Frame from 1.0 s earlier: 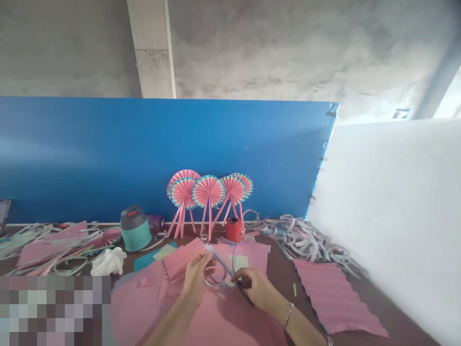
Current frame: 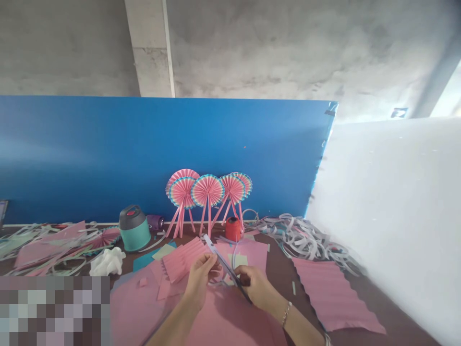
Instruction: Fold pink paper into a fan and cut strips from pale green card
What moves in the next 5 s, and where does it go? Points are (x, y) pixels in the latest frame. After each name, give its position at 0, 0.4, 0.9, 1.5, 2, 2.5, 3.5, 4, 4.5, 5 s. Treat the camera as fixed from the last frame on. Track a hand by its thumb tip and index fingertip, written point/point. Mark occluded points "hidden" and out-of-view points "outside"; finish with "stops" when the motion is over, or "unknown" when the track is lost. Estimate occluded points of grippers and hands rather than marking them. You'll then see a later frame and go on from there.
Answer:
black-handled scissors: (234, 276) (234, 276) (234, 276) (234, 276) (234, 275) (235, 276) (235, 275) (248, 261) (245, 266) (248, 259)
long pale paper strip: (218, 256) (217, 256) (221, 258) (218, 257) (224, 264) (224, 263) (225, 267) (220, 263) stops
right hand: (237, 289)/(231, 284) (237, 290)/(231, 285) (239, 290)/(231, 284) (236, 291)/(231, 286) (236, 288)/(231, 284) (236, 289)/(232, 284) (238, 290)/(232, 285) (239, 263)/(238, 260) (241, 279)/(237, 267) (238, 268)/(239, 257)

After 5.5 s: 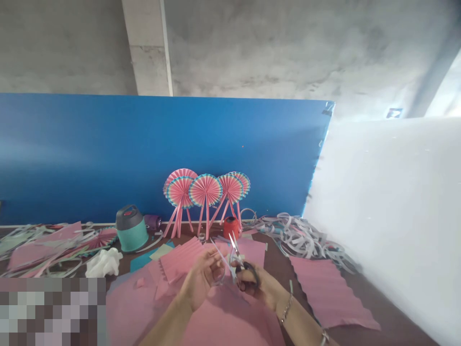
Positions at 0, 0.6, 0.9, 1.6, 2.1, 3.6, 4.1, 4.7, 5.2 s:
black-handled scissors: (241, 262) (247, 260) (240, 267) (235, 277) (235, 277) (259, 252) (258, 254) (242, 265) (254, 250)
long pale paper strip: (223, 259) (218, 260) (212, 255) (211, 255) (211, 255) (227, 273) (214, 292) (223, 279) (220, 300)
left hand: (216, 256)/(218, 251) (217, 256)/(216, 257) (215, 255)/(211, 248) (211, 252)/(204, 244) (212, 252)/(204, 245) (226, 270)/(225, 265) (219, 288)/(221, 282) (224, 276)/(225, 267) (221, 299)/(225, 284)
right hand: (238, 278)/(233, 267) (240, 270)/(239, 262) (233, 277)/(233, 269) (233, 292)/(229, 286) (234, 293)/(229, 289) (252, 246)/(267, 236) (251, 248)/(257, 243) (238, 273)/(233, 258) (253, 258)/(251, 247)

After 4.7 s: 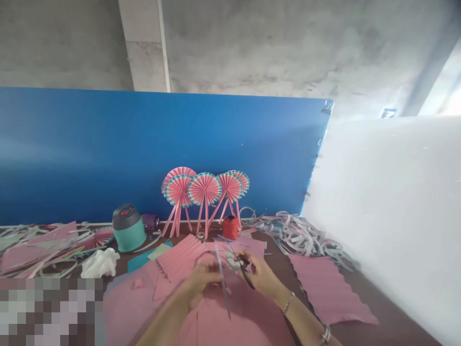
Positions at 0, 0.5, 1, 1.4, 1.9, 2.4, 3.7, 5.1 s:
black-handled scissors: (241, 263) (253, 249) (243, 261) (253, 247) (235, 263) (254, 253) (235, 277) (232, 278)
long pale paper strip: (223, 278) (220, 299) (220, 301) (220, 302) (220, 305) (221, 305) (207, 252) (206, 252)
left hand: (224, 275)/(224, 266) (221, 299)/(225, 283) (222, 303)/(226, 286) (223, 303)/(227, 287) (225, 305)/(232, 291) (226, 304)/(229, 292) (206, 249)/(203, 247) (207, 249)/(203, 246)
right hand: (238, 272)/(232, 257) (253, 257)/(250, 246) (249, 268)/(243, 261) (258, 258)/(252, 244) (238, 271)/(232, 262) (249, 256)/(248, 246) (235, 287)/(231, 288) (231, 292)/(227, 286)

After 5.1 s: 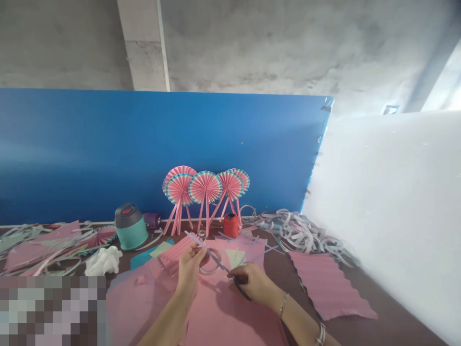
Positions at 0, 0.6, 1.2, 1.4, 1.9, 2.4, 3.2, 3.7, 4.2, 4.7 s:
long pale paper strip: (207, 250) (207, 249) (208, 248) (208, 247) (208, 247) (210, 249) (214, 252) stops
left hand: (208, 247)/(204, 243) (208, 246)/(204, 243) (210, 250)/(206, 240) (211, 252)/(206, 239) (211, 252)/(206, 239) (214, 254)/(210, 240) (218, 258)/(213, 241) (218, 257)/(213, 242) (217, 254)/(213, 244) (219, 256)/(215, 246)

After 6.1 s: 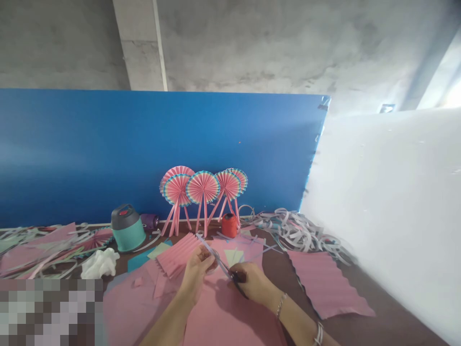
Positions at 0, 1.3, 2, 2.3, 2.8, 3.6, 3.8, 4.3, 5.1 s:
black-handled scissors: (231, 274) (233, 272) (232, 273) (232, 272) (256, 249) (260, 257) stops
long pale paper strip: (213, 254) (215, 255) (217, 256) (217, 255) (214, 254) (217, 256) (219, 258) (221, 254) (222, 269)
left hand: (216, 256)/(212, 245) (216, 253)/(215, 258) (218, 255)/(215, 258) (218, 255)/(215, 260) (209, 249)/(207, 254) (213, 251)/(211, 257) (219, 255)/(216, 259) (216, 253)/(219, 252) (210, 267)/(206, 268)
right hand: (232, 286)/(230, 284) (236, 281)/(227, 278) (234, 282)/(227, 278) (231, 284)/(229, 279) (259, 255)/(256, 253) (241, 258)/(237, 253) (230, 269)/(227, 268) (240, 260)/(230, 254) (243, 270)/(234, 267)

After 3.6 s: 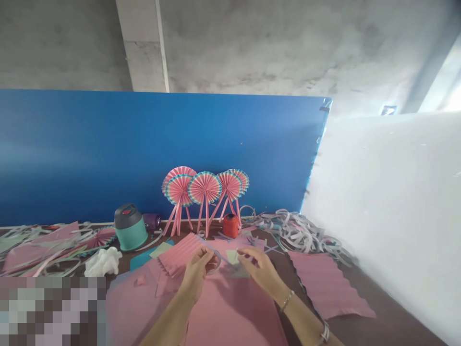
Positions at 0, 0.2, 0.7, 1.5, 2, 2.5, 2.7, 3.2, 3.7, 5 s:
long pale paper strip: (218, 256) (220, 257) (223, 254) (223, 269) (213, 299) (213, 315) (214, 315) (213, 313) (213, 313) (216, 304)
left hand: (214, 251)/(212, 256) (220, 255)/(218, 259) (217, 253)/(221, 252) (212, 267)/(207, 268) (202, 300)/(200, 301) (198, 317)/(200, 316) (197, 317)/(201, 315) (200, 315)/(201, 314) (200, 314)/(201, 313) (202, 301)/(195, 306)
right hand: (242, 258)/(238, 253) (231, 269)/(228, 268) (241, 260)/(232, 254) (244, 270)/(235, 266) (241, 277)/(234, 280) (236, 282)/(233, 289) (236, 279)/(234, 285) (241, 280)/(235, 286) (237, 278)/(235, 284) (236, 308)/(237, 317)

